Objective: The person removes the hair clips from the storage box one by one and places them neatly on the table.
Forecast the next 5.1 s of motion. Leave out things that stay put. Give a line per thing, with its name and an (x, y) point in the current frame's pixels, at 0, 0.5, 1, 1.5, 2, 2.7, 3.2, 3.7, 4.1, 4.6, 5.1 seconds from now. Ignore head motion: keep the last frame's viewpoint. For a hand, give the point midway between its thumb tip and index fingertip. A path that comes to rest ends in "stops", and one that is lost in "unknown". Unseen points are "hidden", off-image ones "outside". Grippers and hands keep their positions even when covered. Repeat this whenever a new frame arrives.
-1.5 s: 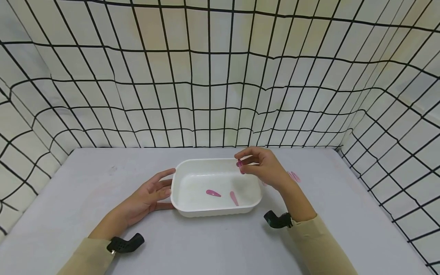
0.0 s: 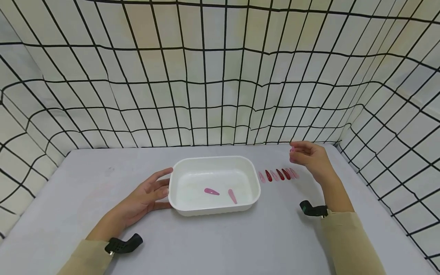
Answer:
pink snap hair clip: (292, 151) (299, 157) (300, 166) (299, 170) stops
right hand: (281, 149) (288, 155) (288, 163) (288, 165) (288, 167) (273, 155) (244, 155) (224, 162) (219, 176) (217, 187) (217, 193)

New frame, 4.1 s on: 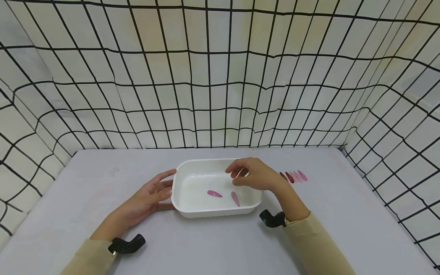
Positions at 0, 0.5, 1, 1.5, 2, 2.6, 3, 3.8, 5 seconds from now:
pale pink snap hair clip: (235, 199) (235, 199) (235, 199) (233, 196) (229, 192) (227, 186) (226, 183) (225, 179) (260, 153)
right hand: (222, 178) (220, 189) (220, 195) (220, 196) (215, 189) (215, 184) (215, 182) (216, 178) (248, 153)

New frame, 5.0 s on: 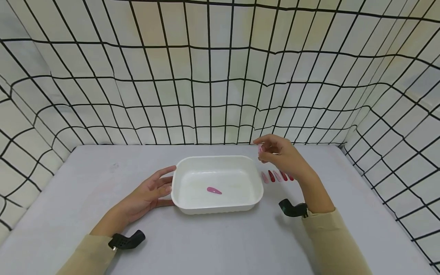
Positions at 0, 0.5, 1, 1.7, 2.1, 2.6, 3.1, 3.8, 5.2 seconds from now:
pale pink snap hair clip: (260, 150) (277, 156) (292, 155) (304, 163) (307, 168) (308, 170) stops
right hand: (248, 150) (265, 155) (280, 152) (293, 157) (295, 162) (296, 166) (292, 160) (252, 148) (200, 185)

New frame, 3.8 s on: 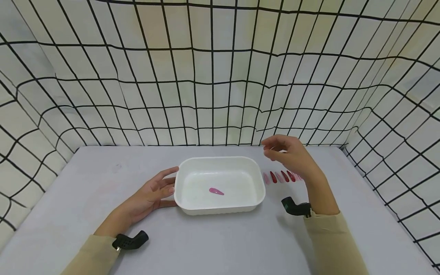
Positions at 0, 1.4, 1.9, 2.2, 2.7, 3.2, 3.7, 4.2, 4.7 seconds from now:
pink snap hair clip: (217, 191) (217, 191) (212, 190) (214, 194) (217, 192) (217, 185) (218, 179) stops
right hand: (255, 149) (202, 186) (202, 191) (204, 193) (208, 192) (206, 183) (206, 179) (207, 178) (208, 176)

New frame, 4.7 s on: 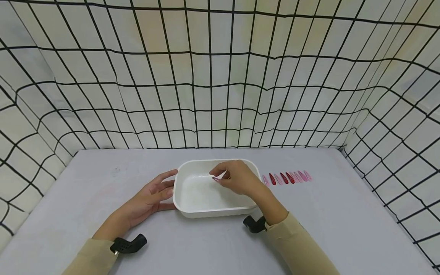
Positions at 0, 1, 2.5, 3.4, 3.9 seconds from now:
pink snap hair clip: (217, 180) (227, 167) (266, 171) hidden hidden
right hand: (207, 178) (218, 167) (256, 169) (249, 177) (255, 170)

